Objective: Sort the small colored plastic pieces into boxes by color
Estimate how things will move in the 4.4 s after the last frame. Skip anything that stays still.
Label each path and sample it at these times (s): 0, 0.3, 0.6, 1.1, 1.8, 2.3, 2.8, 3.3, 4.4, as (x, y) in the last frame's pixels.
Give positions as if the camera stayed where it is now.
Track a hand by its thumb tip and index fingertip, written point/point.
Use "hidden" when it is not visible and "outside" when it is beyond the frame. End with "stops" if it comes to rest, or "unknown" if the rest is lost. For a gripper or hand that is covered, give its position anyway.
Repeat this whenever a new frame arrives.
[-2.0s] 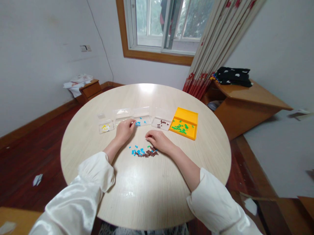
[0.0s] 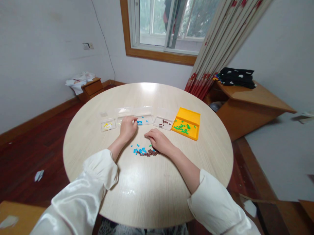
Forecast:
small green plastic piece: (151, 146) (151, 146) (151, 146) (151, 144) (179, 125) hidden hidden hidden hidden
left hand: (136, 121)/(138, 120) (141, 123)/(142, 122) (139, 124)/(142, 125) (137, 129)/(140, 130) (139, 129)/(141, 129) (139, 128)/(143, 127) (138, 130)/(144, 128) (140, 131)/(144, 130) (141, 124)/(136, 131)
right hand: (148, 137)/(143, 138) (151, 138)/(147, 140) (152, 146)/(150, 146) (153, 144)/(151, 146) (181, 124)/(178, 125) (167, 131)/(166, 130) (169, 133)/(171, 135) (167, 133)/(168, 132) (165, 127)/(162, 128)

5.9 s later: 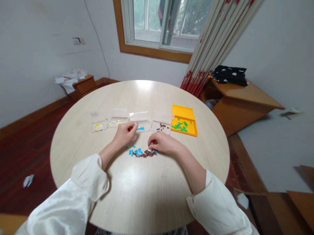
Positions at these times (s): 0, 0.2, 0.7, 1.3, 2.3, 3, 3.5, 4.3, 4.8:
left hand: (137, 125)/(131, 133) (137, 125)/(131, 133) (146, 129)/(145, 132) (149, 135)/(147, 135) (146, 130)/(143, 127) (146, 131)/(142, 128) (146, 131)/(143, 129) (147, 134)/(145, 130) (147, 133)/(145, 130)
right hand: (152, 148)/(149, 149) (151, 146)/(150, 149) (152, 129)/(151, 130) (148, 133)/(147, 135) (149, 130)/(148, 130) (148, 130)/(148, 131) (149, 130)/(147, 131) (148, 133)/(144, 132) (146, 133)/(145, 131)

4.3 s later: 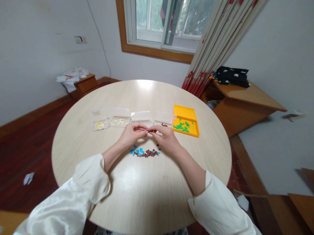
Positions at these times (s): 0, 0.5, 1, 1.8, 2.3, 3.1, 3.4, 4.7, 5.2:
small brown plastic piece: (148, 131) (148, 130) (149, 129) (146, 128) (144, 126) (147, 126) (147, 128) stops
small brown plastic piece: (158, 145) (158, 145) (158, 145) (158, 145) (157, 145) (153, 128) (152, 128) stops
left hand: (149, 134)/(147, 130) (149, 133)/(147, 130) (149, 131)/(148, 129) (147, 129)/(145, 128) (144, 127)/(144, 125) (148, 130)/(147, 127) (149, 131)/(147, 128) stops
right hand: (150, 133)/(146, 132) (148, 133)/(147, 131) (151, 132)/(148, 131) (153, 134)/(150, 134) (160, 146)/(156, 149) (154, 128)/(151, 127) (153, 128)/(149, 128) (150, 129)/(147, 130) (148, 130)/(148, 129)

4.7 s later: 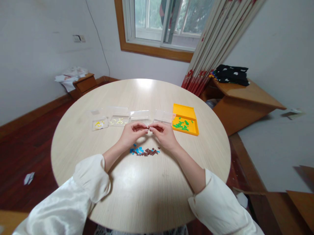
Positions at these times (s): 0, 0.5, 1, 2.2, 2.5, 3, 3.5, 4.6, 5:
small brown plastic piece: (148, 128) (148, 127) (148, 127) (148, 127) (148, 127) (145, 123) (146, 134) (147, 129) (145, 127)
left hand: (150, 131)/(147, 129) (149, 131)/(147, 128) (149, 130)/(147, 128) (148, 129)/(147, 128) (148, 131)/(147, 128) (145, 127)/(144, 125) (140, 121)/(138, 122) (150, 131)/(148, 132) (146, 126)/(146, 130)
right hand: (149, 128)/(147, 128) (147, 129)/(147, 128) (149, 128)/(148, 128) (149, 128)/(147, 127) (149, 128)/(147, 126) (151, 125)/(148, 122) (151, 127)/(148, 125) (148, 131)/(145, 129) (149, 129)/(146, 125)

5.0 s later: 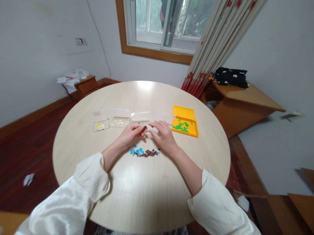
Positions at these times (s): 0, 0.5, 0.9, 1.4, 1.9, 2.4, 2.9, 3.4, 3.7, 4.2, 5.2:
small brown plastic piece: (145, 128) (144, 126) (143, 127) (146, 127) (148, 128) (149, 128) (155, 124) (159, 128) hidden hidden hidden
small brown plastic piece: hidden hidden hidden hidden hidden hidden hidden hidden hidden (147, 151) (147, 142)
left hand: (146, 127)/(147, 131) (146, 129)/(143, 126) (145, 130)/(143, 127) (146, 130)/(144, 127) (148, 130)/(146, 128) (148, 130)/(148, 132) (145, 125)/(146, 131) (144, 124)/(145, 130) (140, 121)/(141, 128) (138, 120)/(138, 129) (140, 123)/(140, 131)
right hand: (149, 130)/(146, 126) (150, 130)/(147, 125) (150, 131)/(146, 125) (150, 130)/(146, 127) (148, 131)/(145, 127) (148, 131)/(146, 129) (155, 126)/(153, 125) (162, 124)/(160, 123) (157, 128)/(153, 129) (148, 154)/(147, 152) (150, 142)/(147, 143)

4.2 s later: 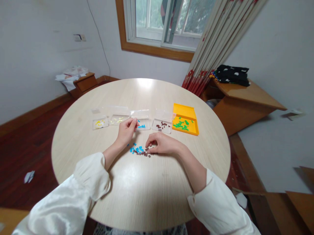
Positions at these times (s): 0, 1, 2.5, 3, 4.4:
small brown plastic piece: (147, 149) (147, 140) (148, 139) (148, 140) (148, 130)
left hand: (137, 118)/(138, 127) (140, 121)/(139, 129) (148, 132)/(149, 131) (149, 140)/(149, 140) (148, 129)/(146, 131)
right hand: (148, 152)/(146, 150) (150, 140)/(147, 141) (156, 125)/(154, 125) (163, 121)/(159, 120) (150, 129)/(150, 132)

